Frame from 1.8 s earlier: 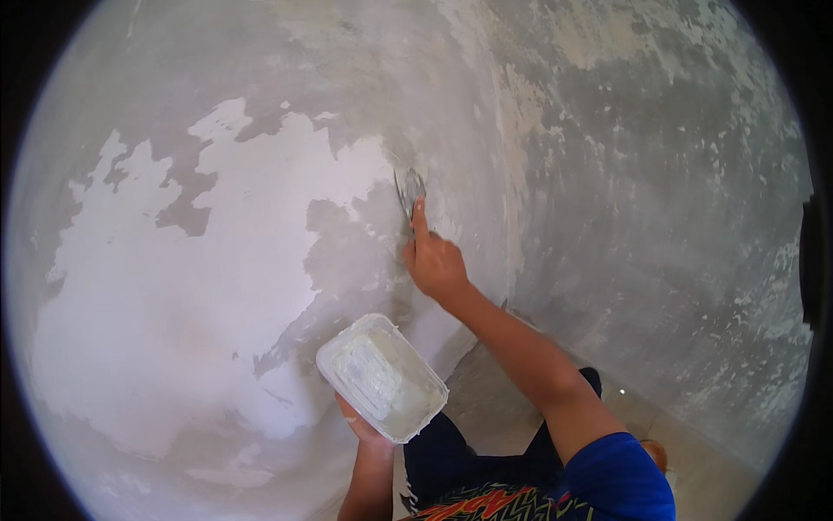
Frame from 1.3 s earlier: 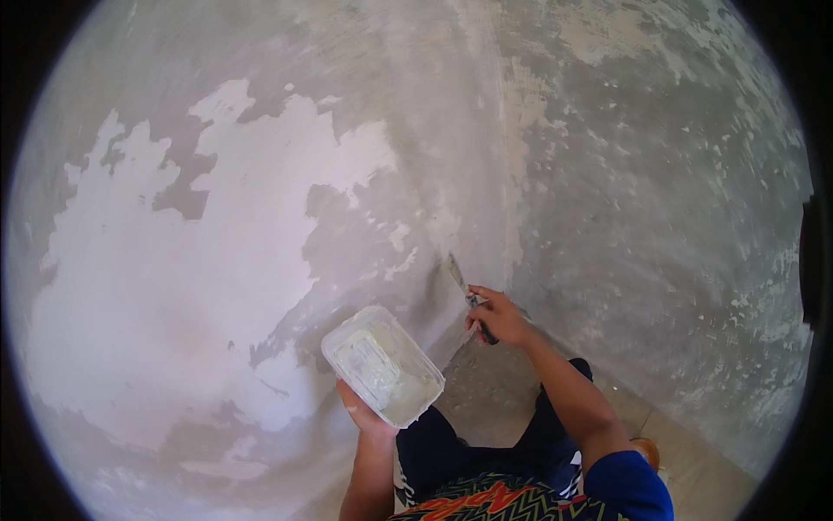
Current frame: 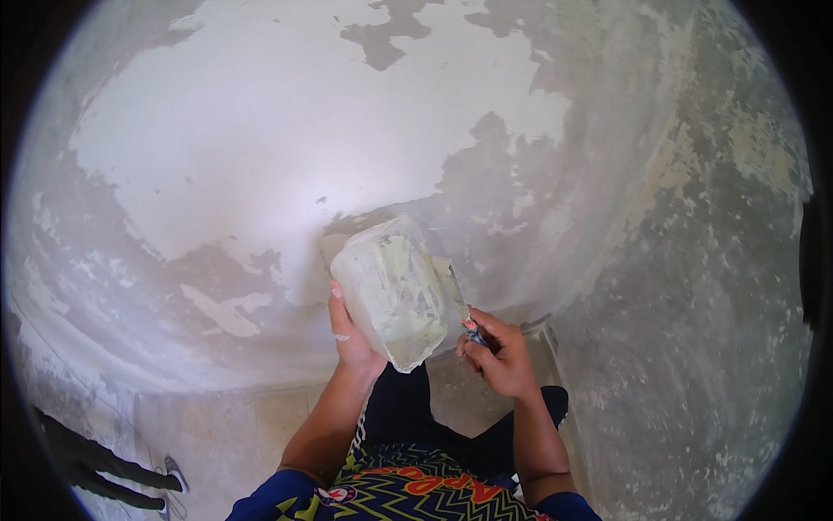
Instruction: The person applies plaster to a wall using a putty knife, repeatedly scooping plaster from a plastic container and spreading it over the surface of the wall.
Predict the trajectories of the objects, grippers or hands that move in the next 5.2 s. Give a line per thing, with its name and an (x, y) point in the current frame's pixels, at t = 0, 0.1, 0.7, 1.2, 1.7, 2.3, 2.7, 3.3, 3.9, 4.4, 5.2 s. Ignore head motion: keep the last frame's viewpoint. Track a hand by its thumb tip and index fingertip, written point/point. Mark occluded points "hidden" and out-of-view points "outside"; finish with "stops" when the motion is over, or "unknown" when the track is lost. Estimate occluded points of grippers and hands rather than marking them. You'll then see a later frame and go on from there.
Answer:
clear plastic plaster container: (389, 293) (391, 291) (412, 294) (410, 300) (409, 304) (408, 301) (424, 298) (428, 313) stops
putty knife with black and red handle: (466, 313) (466, 312) (473, 323) (470, 322) (466, 315) (495, 310) (489, 345) (523, 338) (482, 393) (442, 366) (457, 362)
left hand: (333, 285)/(377, 264) (334, 284)/(377, 263) (351, 280)/(395, 266) (354, 288)/(398, 272) (356, 292)/(399, 277) (356, 292)/(394, 275) (378, 291)/(410, 278) (381, 297)/(418, 288) (374, 287)/(420, 274) (373, 299)/(411, 280) (374, 298)/(409, 281)
right hand: (468, 346)/(462, 306) (469, 348)/(463, 307) (474, 352)/(472, 317) (469, 339)/(467, 308) (462, 328)/(457, 299) (495, 336)/(491, 310) (493, 380)/(494, 349) (531, 353)/(526, 336) (499, 418)/(500, 394) (448, 395)/(454, 380) (468, 381)/(460, 364)

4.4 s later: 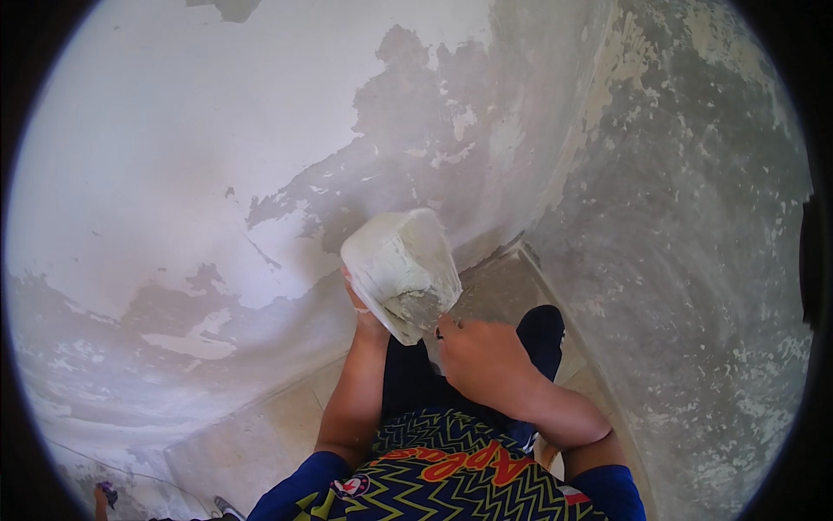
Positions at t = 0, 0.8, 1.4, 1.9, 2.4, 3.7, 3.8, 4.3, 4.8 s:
clear plastic plaster container: (400, 272) (396, 270) (411, 258) (459, 225) (392, 249) (389, 260) (387, 261) (390, 260) (364, 254)
putty knife with black and red handle: (432, 319) (448, 311) (469, 301) (546, 242) (522, 221) (542, 136) (536, 124) (473, 187) (495, 104)
left hand: (339, 269)/(374, 235) (339, 268)/(372, 237) (363, 261)/(404, 236) (408, 214)/(452, 207) (353, 253)/(386, 229) (341, 270)/(376, 240) (341, 272)/(376, 242) (345, 269)/(378, 239) (318, 264)/(349, 227)
right hand: (448, 349)/(450, 331) (465, 329)/(451, 312) (491, 307)/(472, 300) (535, 272)/(532, 270) (521, 226)/(504, 239) (540, 149)/(539, 160) (533, 143)/(534, 153) (476, 234)/(482, 200) (473, 144)/(506, 119)

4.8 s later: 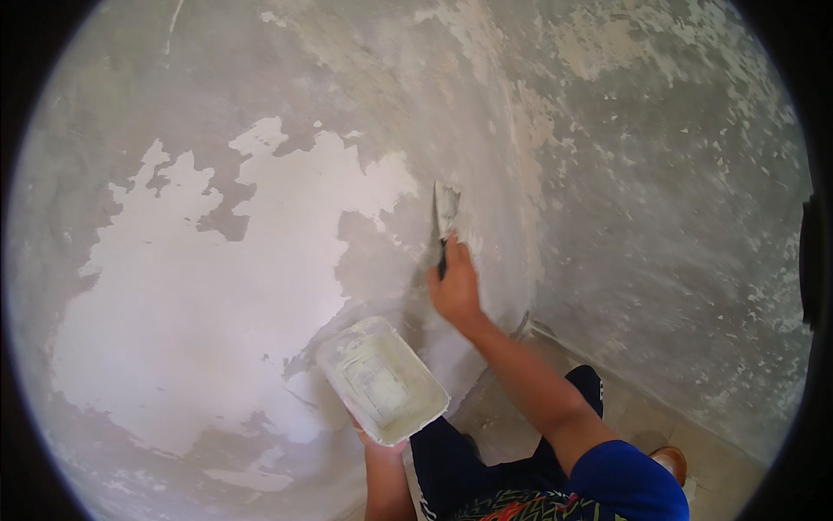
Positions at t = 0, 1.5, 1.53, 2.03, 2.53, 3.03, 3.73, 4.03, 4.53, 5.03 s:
clear plastic plaster container: (383, 380) (418, 364) (416, 364) (412, 369) (403, 361) (406, 359) (410, 369) (420, 383) (408, 404) (383, 410)
putty knife with black and red handle: (446, 227) (479, 281) (481, 279) (473, 263) (435, 185) (468, 241) (495, 286) (521, 306) (484, 324) (485, 343)
left hand: (347, 396)/(365, 362) (375, 383)/(404, 352) (372, 385)/(401, 353) (374, 393)/(396, 355) (362, 383)/(386, 348) (373, 376)/(394, 351) (376, 386)/(397, 359) (388, 399)/(410, 372) (380, 414)/(392, 391) (362, 427)/(380, 401)
right hand: (441, 266)/(460, 234) (504, 308)/(490, 274) (506, 308)/(493, 275) (495, 297)/(484, 265) (443, 232)/(450, 189) (490, 280)/(485, 242) (520, 308)/(504, 283) (528, 325)/(525, 310) (477, 342)/(491, 330) (481, 362)/(484, 355)

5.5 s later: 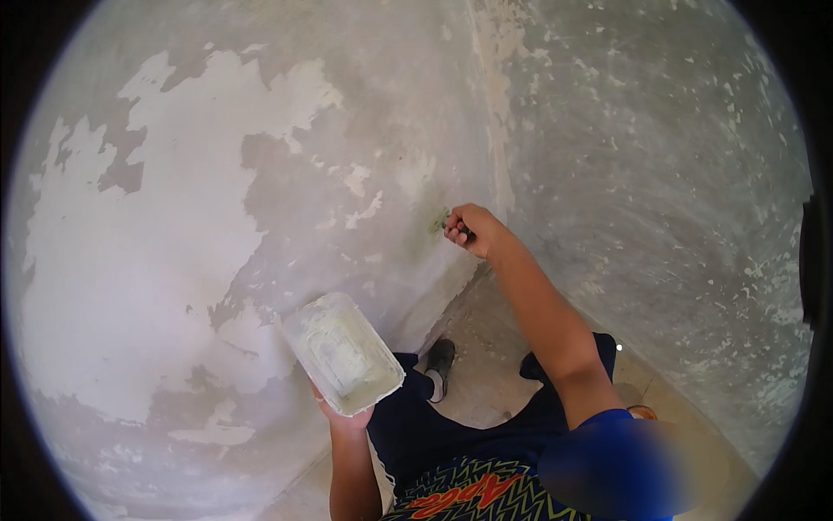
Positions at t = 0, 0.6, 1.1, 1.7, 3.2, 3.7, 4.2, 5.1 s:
clear plastic plaster container: (342, 354) (332, 349) (351, 339) (349, 341) (335, 347) stops
putty knife with black and red handle: (450, 225) (441, 213) (459, 262) (444, 163) (452, 201) (456, 230) (466, 197) (448, 184)
left hand: (312, 371)/(332, 339) (303, 366)/(319, 335) (317, 358)/(338, 326) (316, 364)/(337, 326) (301, 367)/(319, 332) (298, 365)/(319, 330) (304, 359)/(324, 326) (302, 357)/(319, 325)
right hand: (451, 220)/(457, 222) (433, 241)/(449, 214) (456, 285)/(457, 281) (461, 169)/(468, 172) (450, 235)/(463, 200) (465, 252)/(460, 221) (473, 228)/(476, 203) (445, 214)/(451, 187)

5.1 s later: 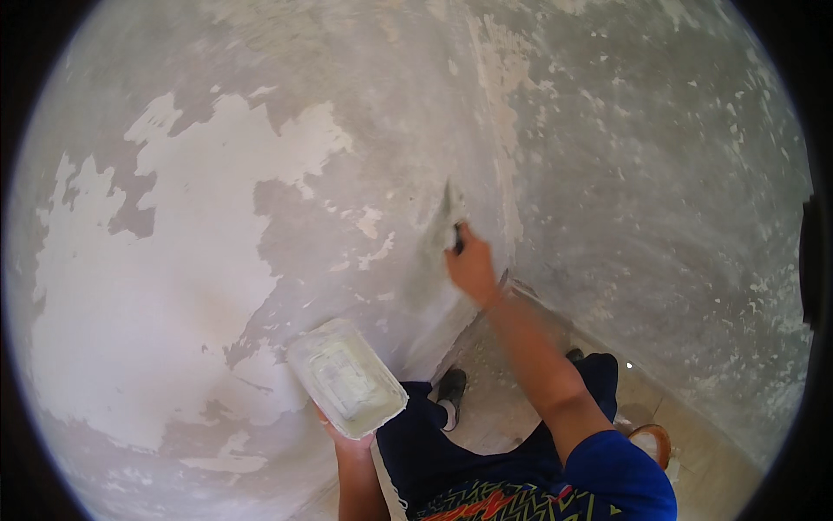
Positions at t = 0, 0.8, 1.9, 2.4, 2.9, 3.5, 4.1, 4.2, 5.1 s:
clear plastic plaster container: (348, 378) (334, 381) (349, 379) (352, 357) (374, 353) (379, 350) (389, 335) (391, 332) (434, 381)
putty knife with black and red handle: (454, 221) (413, 233) (421, 422) (410, 397) (409, 361) (406, 320) (453, 363) (454, 373) (484, 396)
left hand: (315, 394)/(332, 363) (305, 402)/(318, 368) (312, 410)/(328, 351) (315, 388)/(337, 346) (336, 375)/(364, 339) (334, 369)/(365, 330) (349, 351)/(377, 316) (352, 349)/(380, 316) (390, 383)/(424, 361)
right hand: (452, 251)/(457, 224) (414, 278)/(423, 237) (463, 436)/(432, 422) (431, 408)/(414, 384) (441, 377)/(418, 352) (435, 335)/(421, 315) (473, 366)/(474, 370) (472, 370)/(471, 385) (503, 415)/(497, 419)

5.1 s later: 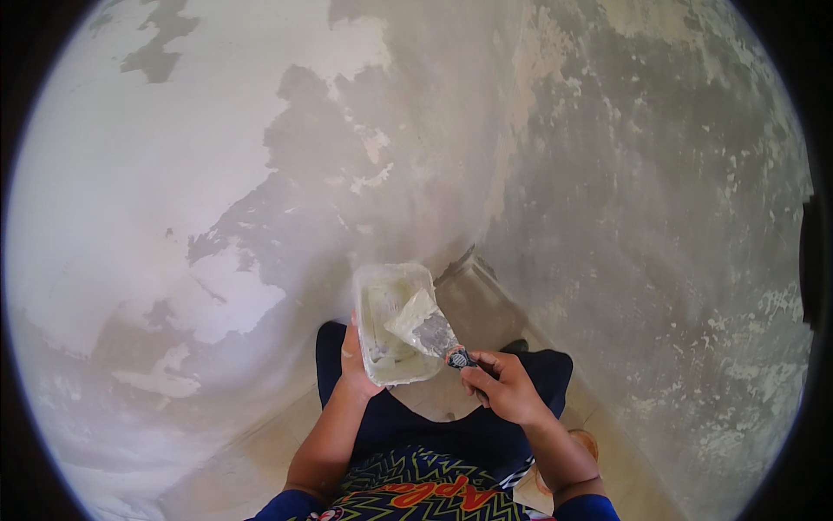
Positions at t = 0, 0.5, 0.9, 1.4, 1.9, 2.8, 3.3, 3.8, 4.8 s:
clear plastic plaster container: (397, 324) (399, 342) (420, 331) (359, 190) (304, 206) (411, 218) (355, 294) (351, 299) (343, 273)
putty knife with black and red handle: (448, 348) (458, 359) (476, 337) (477, 76) (375, 126) (417, 181) (405, 113) (446, 107) (448, 32)
left hand: (352, 317)/(390, 303) (361, 327)/(398, 315) (370, 306)/(415, 297) (284, 193)/(369, 170) (234, 221)/(304, 183) (375, 221)/(421, 215) (317, 298)/(357, 279) (316, 305)/(352, 287) (298, 282)/(339, 259)
right hand: (465, 371)/(457, 375) (461, 386)/(453, 378) (482, 372)/(471, 356) (480, 112)/(463, 93) (382, 170)/(398, 127) (436, 207)/(435, 172) (391, 155)/(418, 122) (451, 152)/(469, 115) (450, 63)/(459, 33)

